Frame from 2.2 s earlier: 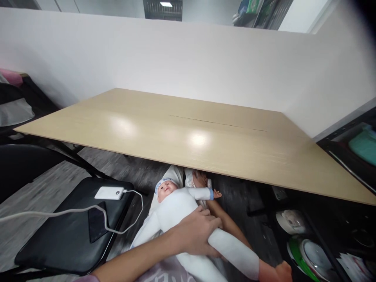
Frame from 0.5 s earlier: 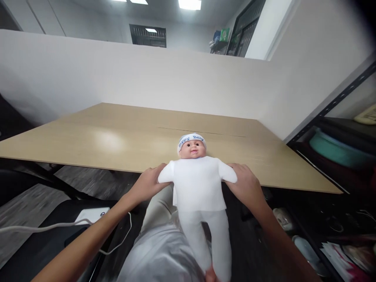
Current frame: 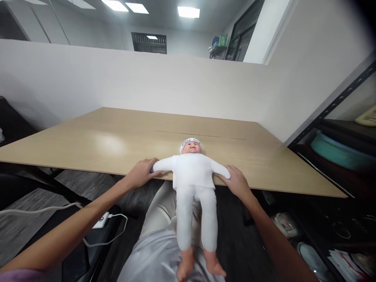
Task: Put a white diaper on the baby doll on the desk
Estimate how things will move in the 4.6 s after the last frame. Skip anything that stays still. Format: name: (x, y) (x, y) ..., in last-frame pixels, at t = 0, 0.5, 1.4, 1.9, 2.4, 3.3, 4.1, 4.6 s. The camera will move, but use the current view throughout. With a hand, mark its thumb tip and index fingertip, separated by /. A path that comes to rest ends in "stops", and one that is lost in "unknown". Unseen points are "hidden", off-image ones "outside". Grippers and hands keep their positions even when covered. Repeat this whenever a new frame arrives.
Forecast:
baby doll in white outfit: (194, 183) (192, 153) (191, 132) stops
left hand: (165, 173)/(160, 165) (169, 148)/(165, 145) (168, 130)/(165, 128) (166, 131)/(164, 129) (163, 128)/(162, 128) (162, 127)/(161, 129) (162, 127)/(161, 129) (160, 127)/(156, 128)
right hand: (218, 175)/(222, 172) (209, 151)/(213, 151) (207, 134)/(211, 131) (212, 134)/(215, 133) (217, 134)/(217, 133) (218, 134)/(218, 134) (215, 133)/(215, 133) (217, 135)/(219, 134)

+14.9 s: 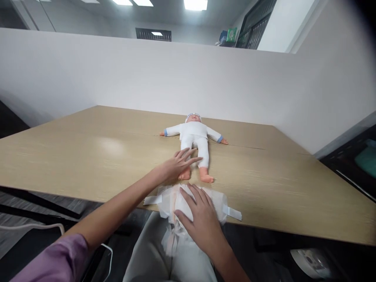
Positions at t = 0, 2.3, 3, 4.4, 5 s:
baby doll in white outfit: (194, 137) (194, 131) (193, 136) (191, 144) (191, 144)
white diaper: (188, 213) (192, 158) (191, 158) (194, 141) (191, 148)
left hand: (180, 172)/(201, 158) (201, 155)/(211, 144) (172, 163)/(184, 156) unknown
right hand: (179, 209)/(180, 189) (204, 155)/(203, 141) (213, 162)/(204, 161) (202, 131)/(199, 133) (207, 142)/(208, 143)

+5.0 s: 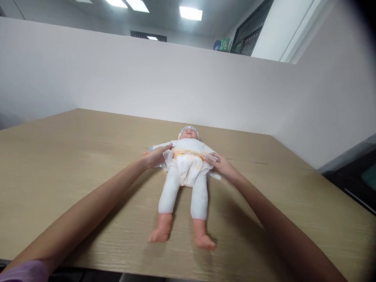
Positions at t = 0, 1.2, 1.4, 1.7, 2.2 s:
left hand: (176, 143)/(177, 152) (209, 169)/(206, 156) (208, 169)/(207, 146) (199, 167)/(204, 139) (168, 160)/(172, 154)
right hand: (207, 160)/(207, 159) (219, 162)/(226, 170) (204, 152)/(210, 158) (194, 156)/(197, 155) (201, 168)/(195, 155)

